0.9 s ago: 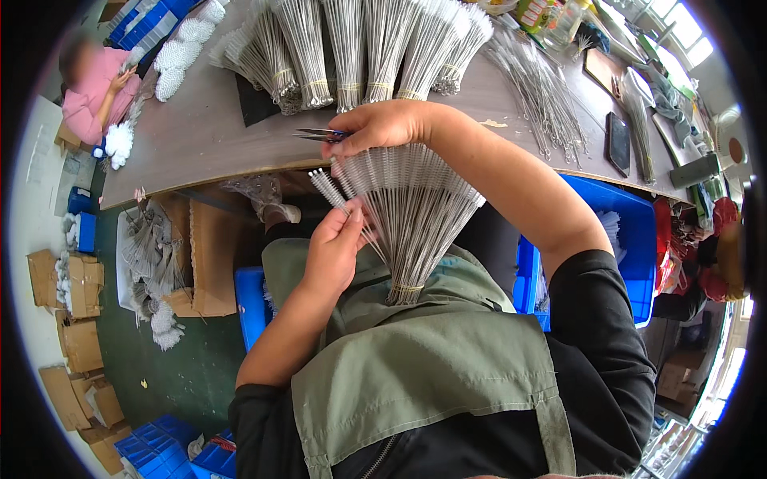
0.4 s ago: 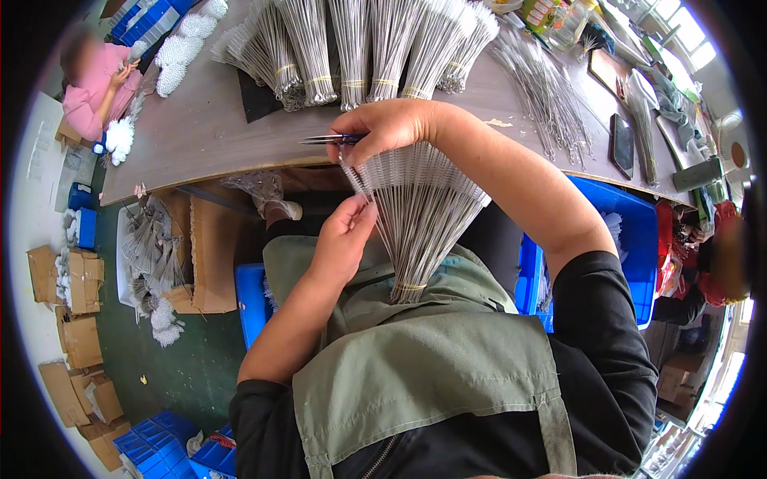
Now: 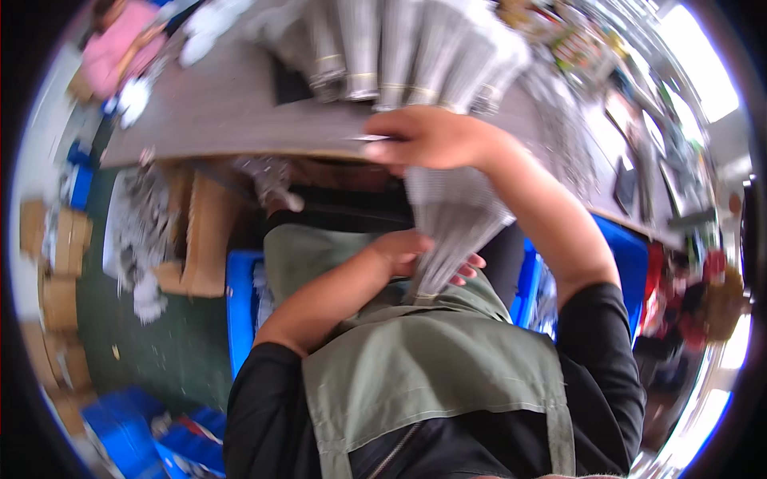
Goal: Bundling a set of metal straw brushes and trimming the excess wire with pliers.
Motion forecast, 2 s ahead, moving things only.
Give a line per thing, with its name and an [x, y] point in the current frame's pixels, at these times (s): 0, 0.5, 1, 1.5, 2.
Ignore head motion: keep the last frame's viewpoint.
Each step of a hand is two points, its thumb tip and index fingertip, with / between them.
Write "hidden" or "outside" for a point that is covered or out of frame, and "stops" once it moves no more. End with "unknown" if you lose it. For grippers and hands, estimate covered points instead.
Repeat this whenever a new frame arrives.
bundle of metal straw brushes: [451, 228] [183, 260] [294, 337] hidden hidden
small dark wire snips: [374, 138] [518, 100] [493, 103] [487, 133] [509, 78]
left hand: [427, 240]/[476, 237] [216, 274]/[198, 263] [300, 354]/[284, 353] [302, 342]/[281, 307] [288, 308]/[273, 295]
right hand: [375, 145]/[382, 139] [512, 91]/[506, 100] [480, 102]/[479, 111] [471, 129]/[464, 130] [477, 76]/[483, 79]

